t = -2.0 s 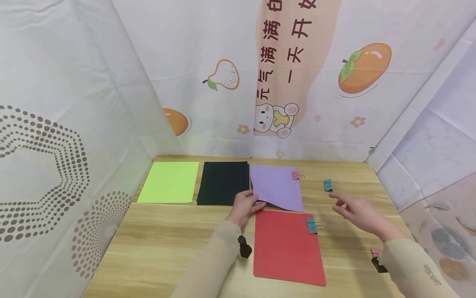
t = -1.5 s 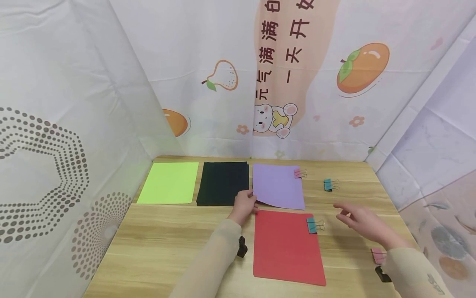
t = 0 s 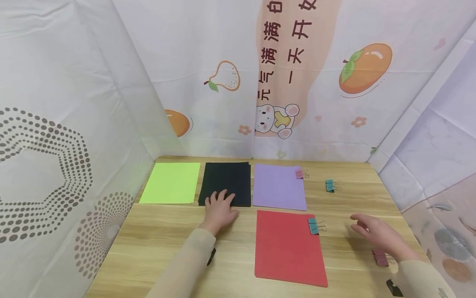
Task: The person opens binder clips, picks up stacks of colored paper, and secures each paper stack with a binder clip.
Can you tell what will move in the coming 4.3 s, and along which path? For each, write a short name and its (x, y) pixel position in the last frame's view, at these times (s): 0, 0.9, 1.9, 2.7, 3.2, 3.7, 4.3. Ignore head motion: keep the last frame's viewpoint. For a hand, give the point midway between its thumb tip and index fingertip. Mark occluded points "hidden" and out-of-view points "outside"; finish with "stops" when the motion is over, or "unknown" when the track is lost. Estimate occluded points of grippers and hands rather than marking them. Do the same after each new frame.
right hand: (352, 226) (359, 232) (364, 238) (363, 245) (368, 248) (375, 253) (379, 260)

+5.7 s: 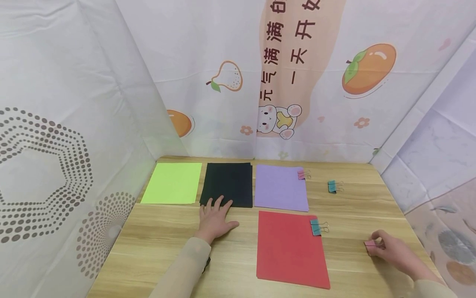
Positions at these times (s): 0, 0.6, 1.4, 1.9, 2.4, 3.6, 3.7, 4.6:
pink binder clip: (371, 247) (371, 248) (370, 251) (366, 249) (363, 246) (353, 234) stops
right hand: (371, 247) (376, 249) (381, 252) (377, 251) (374, 249) (366, 245) (365, 245) (364, 250)

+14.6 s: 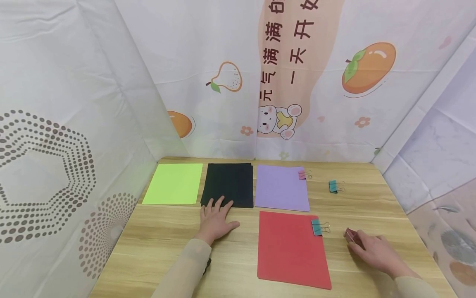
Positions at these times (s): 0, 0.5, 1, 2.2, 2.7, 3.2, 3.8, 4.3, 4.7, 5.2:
pink binder clip: (350, 234) (349, 233) (346, 229) (339, 225) (338, 226) stops
left hand: (233, 214) (233, 214) (233, 214) (224, 193) (218, 193) (218, 194) (218, 195) (216, 193) (214, 193) (212, 195)
right hand: (354, 246) (353, 243) (350, 239) (344, 237) (344, 238) stops

